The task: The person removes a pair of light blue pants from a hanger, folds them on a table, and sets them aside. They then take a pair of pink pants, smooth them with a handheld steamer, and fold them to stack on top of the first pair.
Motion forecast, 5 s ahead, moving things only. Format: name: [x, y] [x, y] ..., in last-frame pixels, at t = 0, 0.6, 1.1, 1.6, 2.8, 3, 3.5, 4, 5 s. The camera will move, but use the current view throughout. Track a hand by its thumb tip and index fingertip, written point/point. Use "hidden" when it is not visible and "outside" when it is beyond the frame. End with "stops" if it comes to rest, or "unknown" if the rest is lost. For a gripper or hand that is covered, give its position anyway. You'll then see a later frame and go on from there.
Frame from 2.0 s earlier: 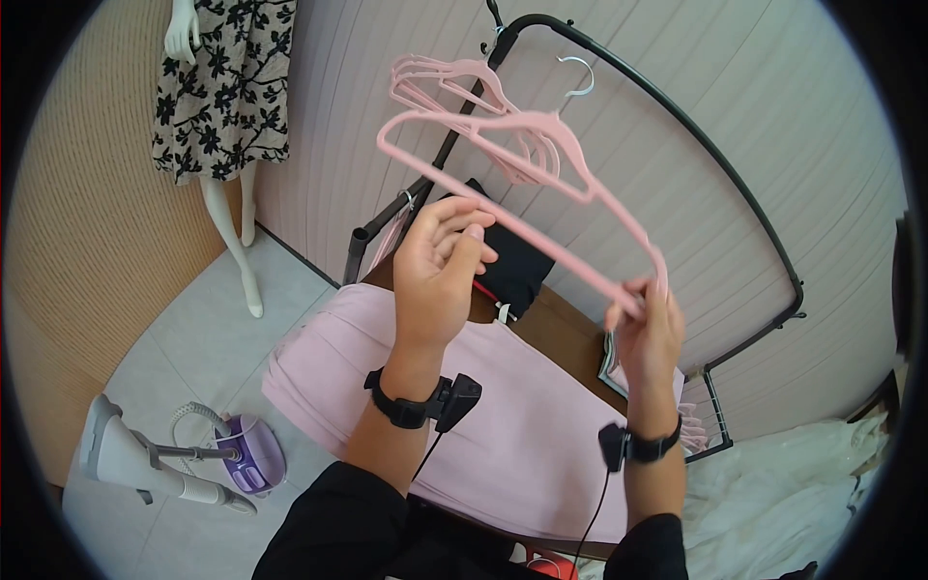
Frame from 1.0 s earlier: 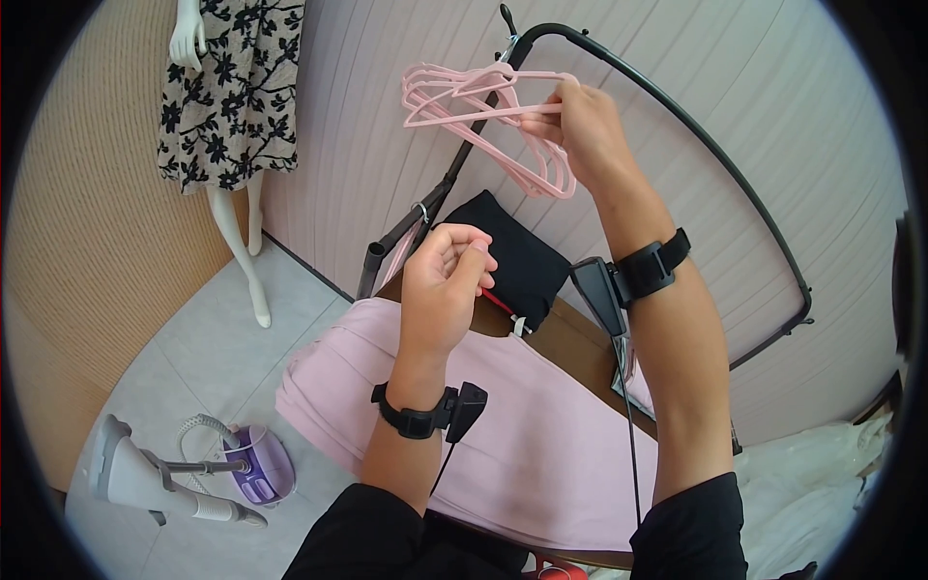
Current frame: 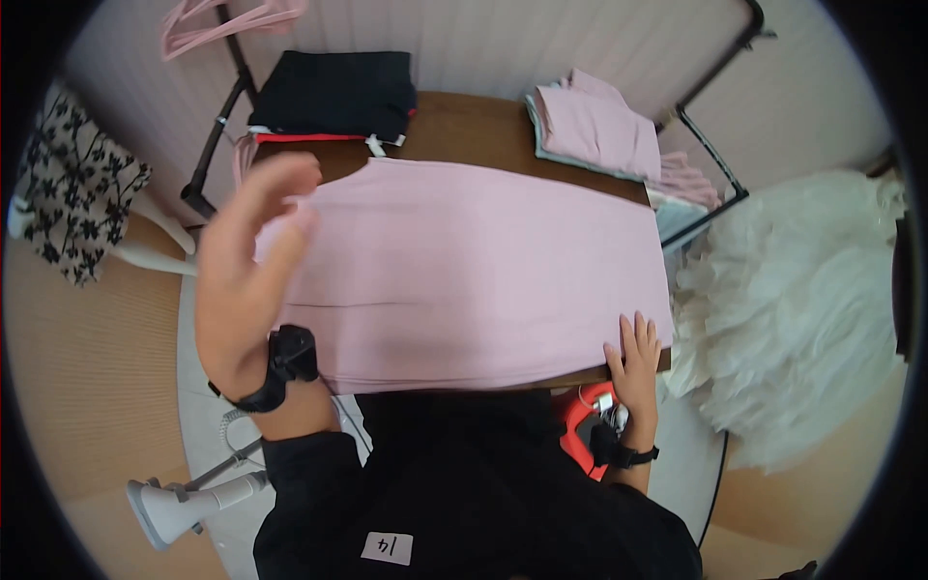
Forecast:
pink pants: [467, 275] [481, 278] [485, 281] [465, 275] [440, 289] stops
white handheld steamer wand: [196, 506] [196, 506] [196, 506] [196, 506] [192, 507] [168, 531] [231, 348] [327, 258] [387, 339]
left hand: [307, 221]/[306, 173] [359, 348]/[343, 302] unknown
right hand: [607, 349]/[625, 319] [667, 325]/[671, 315] [681, 329]/[687, 317] [681, 330]/[687, 320] [685, 319]/[691, 314] [678, 316]/[684, 307] [665, 310]/[676, 298] unknown

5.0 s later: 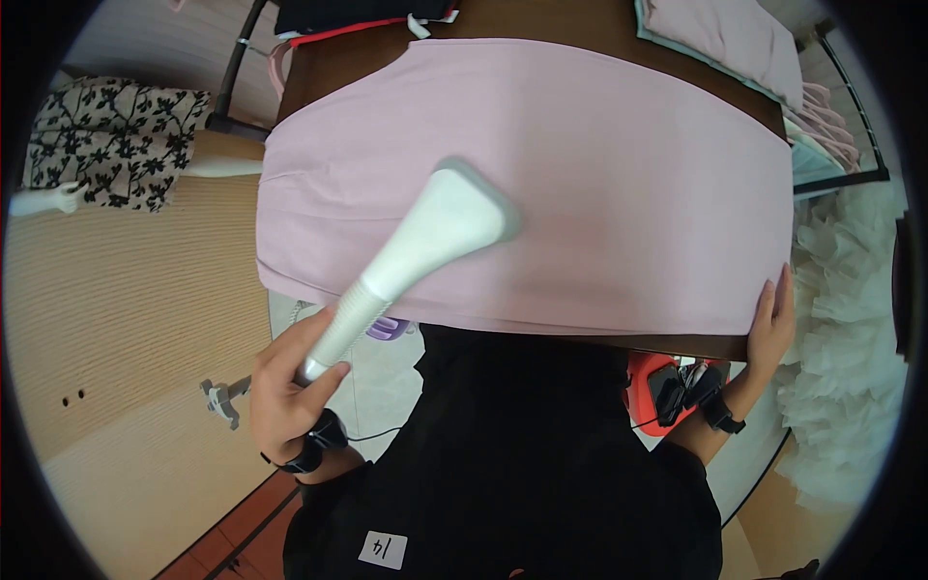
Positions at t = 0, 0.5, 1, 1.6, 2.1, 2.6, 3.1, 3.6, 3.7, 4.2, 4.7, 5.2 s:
white handheld steamer wand: [394, 268] [565, 273] [388, 272] [761, 253] [712, 278] [658, 304] [685, 382] [875, 393] [857, 334] hidden [863, 333] [861, 413]
left hand: [342, 367]/[329, 308] [410, 349]/[415, 289] [324, 372]/[302, 319] [518, 280]/[540, 191] [474, 348]/[519, 315] [499, 409]/[522, 342] [502, 476]/[481, 376] [699, 313]/[738, 262] [741, 283]/[772, 224] [751, 418]/[793, 374] [784, 294]/[820, 264] [752, 377]/[797, 355]
right hand: [773, 283]/[786, 266] [777, 284]/[791, 271] [802, 273]/[799, 260] [779, 266]/[783, 252] [782, 267]/[786, 253] [785, 268]/[785, 255] [786, 269]/[786, 255] [786, 269]/[788, 258] [786, 270]/[788, 259] [806, 305]/[804, 292] [784, 291]/[792, 278] [781, 288]/[791, 273]

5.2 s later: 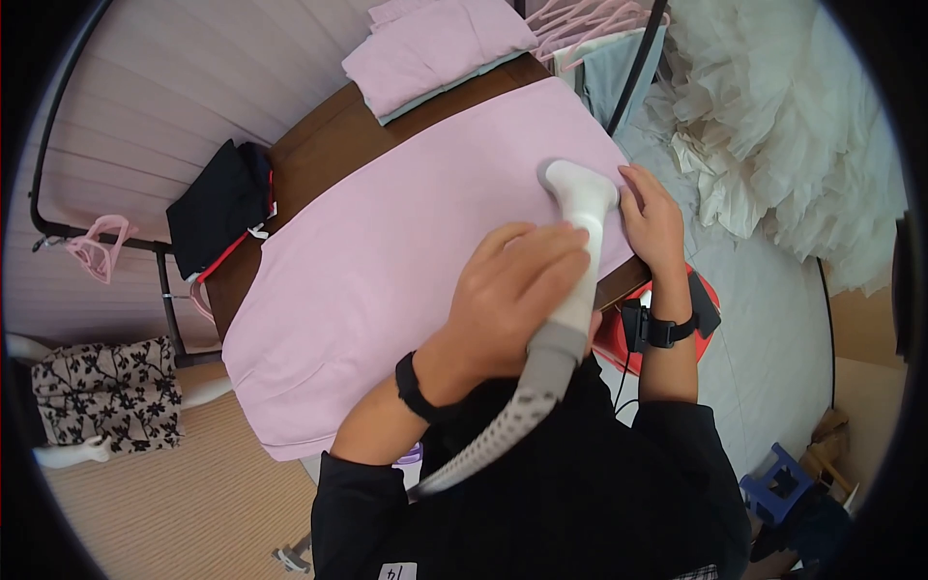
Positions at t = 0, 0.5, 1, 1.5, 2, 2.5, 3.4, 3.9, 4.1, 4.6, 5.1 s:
white handheld steamer wand: [583, 254] [437, 260] [400, 291] [445, 245] [408, 320] [356, 347] [308, 404] [230, 441] [247, 447] [329, 403] [260, 446]
left hand: [581, 303]/[585, 253] [475, 287]/[442, 240] [429, 322]/[401, 284] [480, 292]/[460, 248] [464, 357]/[414, 299] [387, 380]/[358, 346] [345, 429]/[309, 408] [248, 456]/[227, 452] [270, 476]/[245, 466] [391, 450]/[341, 412] [310, 488]/[284, 462]

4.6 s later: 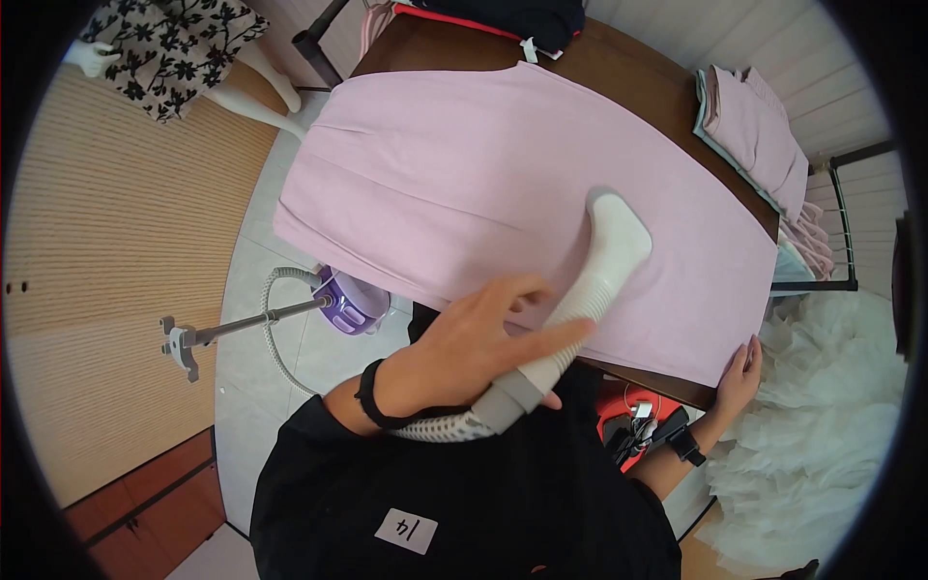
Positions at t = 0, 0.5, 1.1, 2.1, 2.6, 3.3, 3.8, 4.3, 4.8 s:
pink pants: [536, 210] [536, 210] [536, 210] [536, 210] [561, 223] [559, 237] [554, 237] stops
white handheld steamer wand: [587, 302] [348, 223] [175, 370] [203, 352] stops
left hand: [550, 386]/[576, 318] [352, 328]/[341, 266] [219, 349]/[210, 352] [394, 202]/[400, 187] [516, 83]/[518, 76] [513, 91]/[516, 83] [500, 90]/[496, 84] [505, 88]/[502, 84] [495, 104]/[500, 102]
right hand: [745, 347]/[753, 337] [745, 347]/[754, 337] [747, 345]/[756, 334] [745, 348]/[754, 338] [747, 350]/[755, 341] [758, 289]/[778, 258] [729, 219]/[730, 194] [779, 274]/[778, 263] [776, 303]/[782, 284]

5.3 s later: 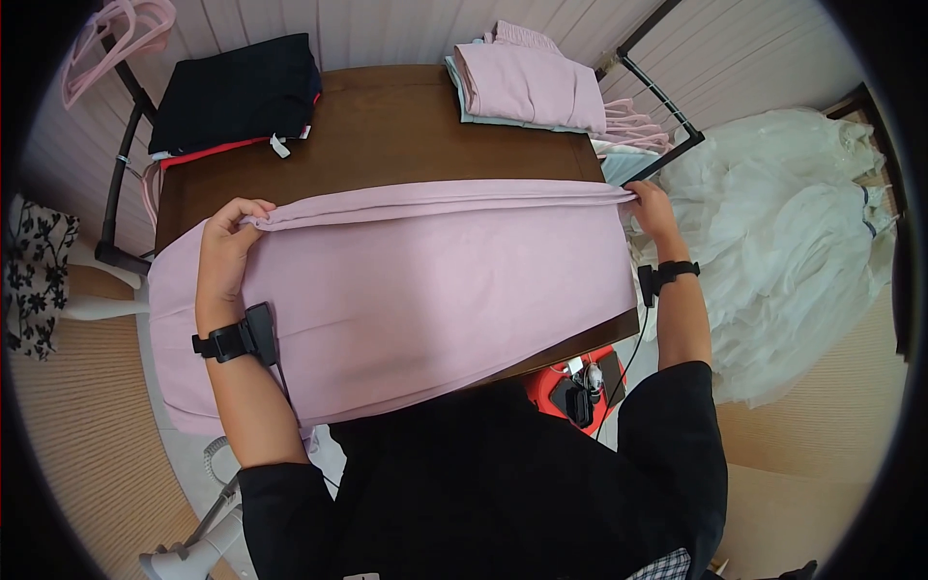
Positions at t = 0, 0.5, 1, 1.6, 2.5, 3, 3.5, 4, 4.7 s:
pink pants: [399, 297] [406, 296] [407, 298] [374, 302] [378, 304] [381, 289] [381, 289] [381, 289] [389, 262]
left hand: [264, 226]/[265, 221] [266, 219]/[264, 216] [257, 238]/[262, 229] [231, 220]/[241, 212] [253, 200]/[262, 195] [277, 215]/[276, 193] [286, 220]/[272, 180] [285, 219]/[272, 179] [548, 169]/[539, 168]
right hand: [632, 201]/[629, 189] [642, 191]/[647, 187] [638, 205]/[642, 200] [551, 177]/[541, 173] [613, 171]/[610, 163] [546, 195]/[559, 168] [535, 184]/[551, 154] [605, 182]/[597, 183] [618, 190]/[629, 183]

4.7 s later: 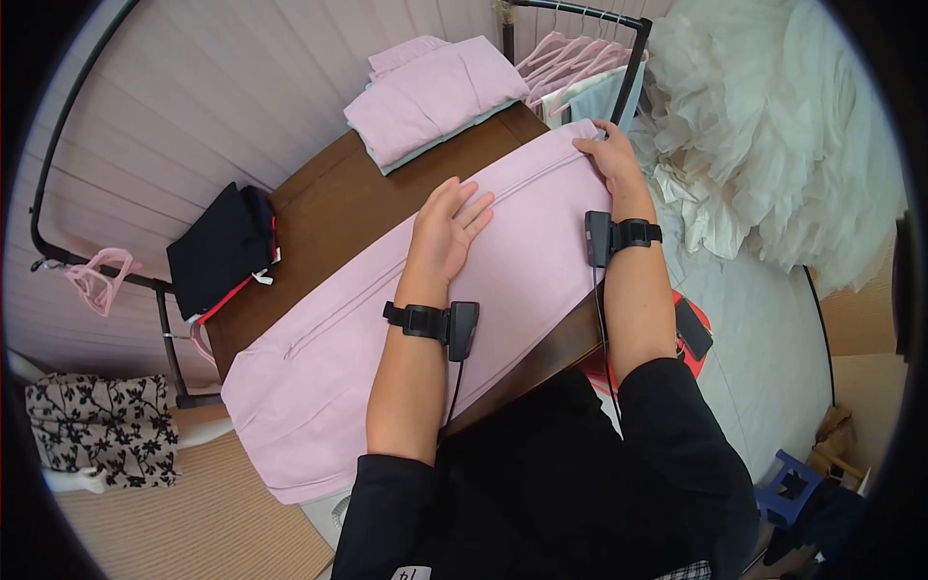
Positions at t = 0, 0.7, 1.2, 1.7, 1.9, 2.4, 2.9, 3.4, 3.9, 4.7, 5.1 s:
pink pants: [413, 312] [416, 337] [415, 348] [415, 345] [413, 345] [414, 335] [418, 338] [415, 342] [416, 345] [402, 348] [408, 347]
left hand: [455, 184]/[463, 179] [425, 173]/[475, 175] [469, 202]/[478, 186] [474, 201]/[474, 185] [475, 206]/[476, 185] [484, 206]/[486, 187] [472, 205]/[474, 207] [460, 202]/[450, 205] [456, 207]/[443, 201] [452, 208]/[446, 206] [446, 210]/[434, 203]
right hand: [575, 142]/[589, 124] [489, 193]/[464, 147] [578, 223]/[567, 177] [574, 308]/[561, 276] [593, 267]/[583, 242] [530, 150]/[507, 163] [516, 161]/[504, 155] [507, 169]/[514, 150] [538, 303]/[530, 260] [575, 291]/[564, 279] [586, 283]/[578, 263]

